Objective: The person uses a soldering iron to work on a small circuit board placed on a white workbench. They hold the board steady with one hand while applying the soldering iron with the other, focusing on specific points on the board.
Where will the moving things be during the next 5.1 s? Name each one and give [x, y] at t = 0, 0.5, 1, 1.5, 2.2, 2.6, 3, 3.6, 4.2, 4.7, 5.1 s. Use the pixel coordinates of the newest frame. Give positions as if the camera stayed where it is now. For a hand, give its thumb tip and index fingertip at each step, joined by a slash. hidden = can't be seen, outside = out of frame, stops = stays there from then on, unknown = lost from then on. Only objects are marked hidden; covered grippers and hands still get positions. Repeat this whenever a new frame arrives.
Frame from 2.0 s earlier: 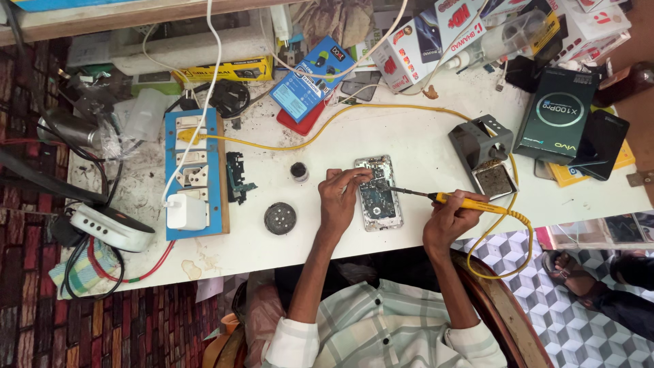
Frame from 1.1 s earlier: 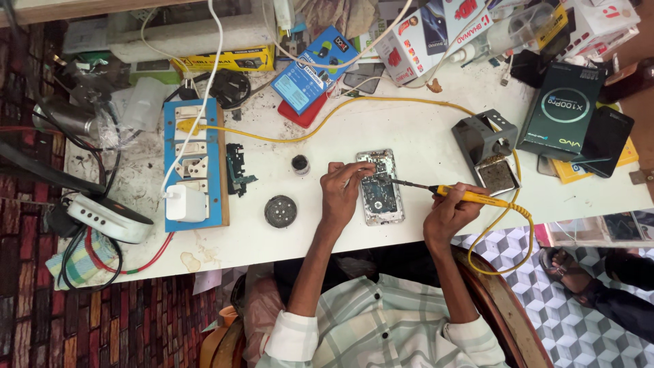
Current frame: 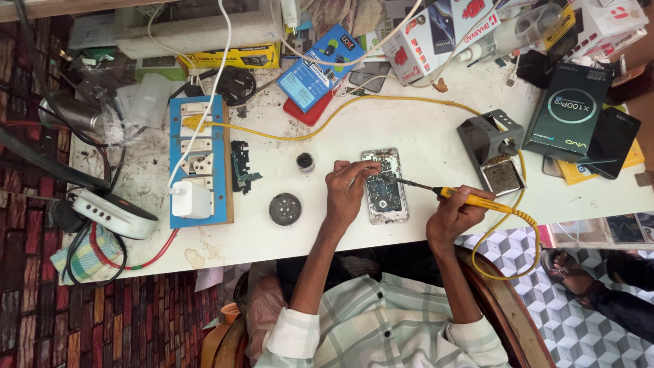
yellow soldering iron: [464, 196] [464, 195] [465, 198] [464, 196] [464, 200] [463, 200] [463, 198] [464, 206] [482, 194] [487, 197] [487, 198]
opened phone with exposed circuit board: [384, 186] [385, 187] [385, 187] [384, 187] [383, 186] [385, 188] [385, 188] [387, 188] [391, 187] [396, 188] [398, 186]
metal tweezers: [353, 180] [353, 179] [353, 180] [353, 179] [353, 180] [355, 181] [355, 181] [355, 182] [357, 179] [364, 177] [354, 153]
left hand: [371, 168]/[378, 162] [372, 168]/[379, 164] [373, 169]/[379, 163] [372, 169]/[379, 163] [373, 169]/[379, 163] [372, 169]/[379, 164] [372, 169]/[380, 164] [373, 170]/[379, 166] [374, 169]/[381, 162] [377, 170]/[387, 163] [364, 153]/[370, 151]
right hand: [466, 188]/[465, 188] [468, 186]/[466, 188] [469, 187]/[466, 189] [466, 185]/[464, 188] [469, 192]/[469, 192] [467, 192]/[464, 192] [467, 190]/[465, 191] [469, 198]/[467, 198] [499, 190]/[485, 192] stops

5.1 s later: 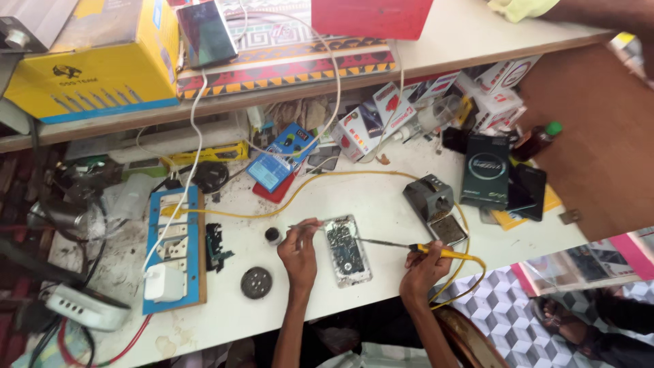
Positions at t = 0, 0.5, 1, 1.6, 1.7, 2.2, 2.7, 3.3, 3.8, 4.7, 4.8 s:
opened phone with exposed circuit board: [347, 250] [346, 252] [349, 245] [335, 234] [338, 240] stops
metal tweezers: [305, 226] [326, 190] [319, 214] [307, 226] [311, 227] [310, 223] [305, 230] [303, 230] [303, 233] [305, 246] [305, 246]
left hand: [313, 225]/[318, 223] [329, 199]/[328, 201] [329, 235]/[314, 238] [309, 240]/[299, 227] [309, 234]/[306, 224] [307, 237]/[313, 237] [314, 233]/[318, 233] [312, 234]/[313, 232] [309, 233]/[310, 235] [315, 237]/[319, 236] [314, 238]/[318, 236]
right hand: [441, 241]/[431, 245] [442, 245]/[431, 248] [440, 244]/[430, 248] [437, 245]/[428, 250] [437, 245]/[428, 250] [437, 244]/[428, 250] [433, 246]/[426, 251] [432, 246]/[428, 252] [434, 244]/[427, 252] [430, 231]/[427, 239] [432, 231]/[428, 240]

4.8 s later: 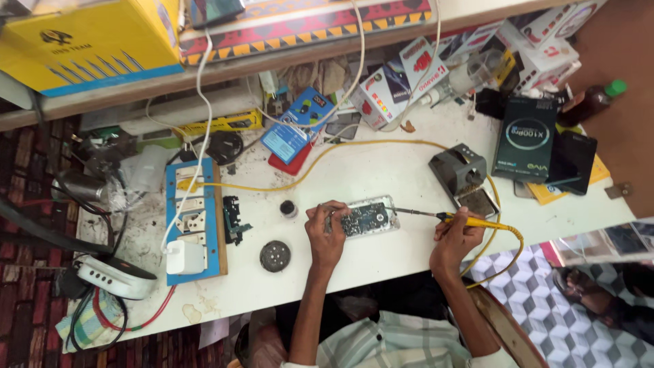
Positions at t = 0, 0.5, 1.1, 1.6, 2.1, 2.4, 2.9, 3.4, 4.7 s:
right hand: [465, 208]/[460, 216] [463, 211]/[462, 218] [460, 211]/[460, 217] [454, 209]/[455, 216] [455, 208]/[455, 216] [453, 207]/[455, 215] [450, 207]/[451, 215] [459, 213]/[460, 220] [456, 210]/[457, 217]

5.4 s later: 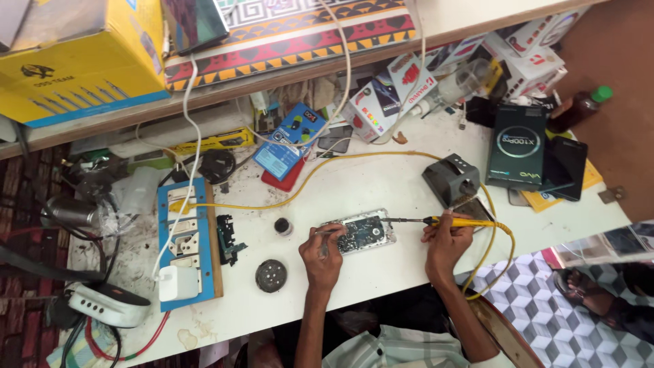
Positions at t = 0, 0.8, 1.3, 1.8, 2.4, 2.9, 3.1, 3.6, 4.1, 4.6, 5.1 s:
yellow soldering iron: [448, 221] [442, 219] [440, 218] [441, 219] [441, 220] [440, 221] [441, 225] [438, 230] [439, 234] [440, 233] [443, 229]
right hand: [448, 209]/[445, 216] [442, 209]/[441, 215] [441, 208]/[440, 214] [441, 210]/[441, 214] [441, 212]/[440, 215] [440, 212]/[438, 216] [441, 216]/[440, 218] [436, 221]/[439, 223] [438, 225]/[441, 227] [439, 223]/[441, 225] [444, 219]/[445, 222]

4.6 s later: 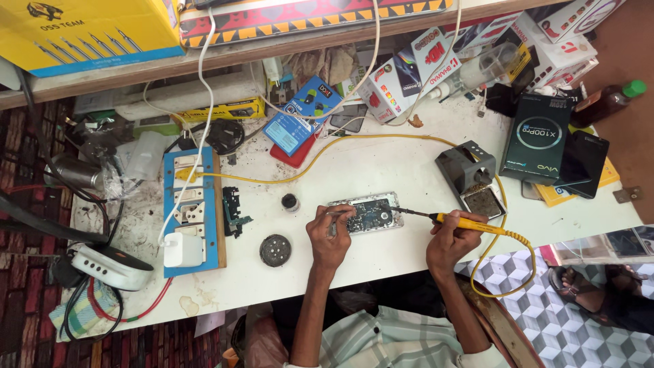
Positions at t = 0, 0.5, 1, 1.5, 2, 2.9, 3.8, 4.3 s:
yellow soldering iron: [454, 221] [457, 217] [459, 213] stops
metal tweezers: [333, 222] [334, 223] [333, 222] [332, 220] [333, 220] [338, 212] [331, 204] [336, 215]
left hand: [347, 212]/[351, 210] [346, 212]/[350, 211] [346, 211]/[349, 212] [345, 209]/[348, 209] [346, 210]/[352, 209] [352, 203]/[354, 196] [341, 204]/[346, 194] [346, 206]/[351, 206]
right hand: [455, 211]/[456, 213] [459, 207]/[460, 210] [461, 204]/[461, 207] stops

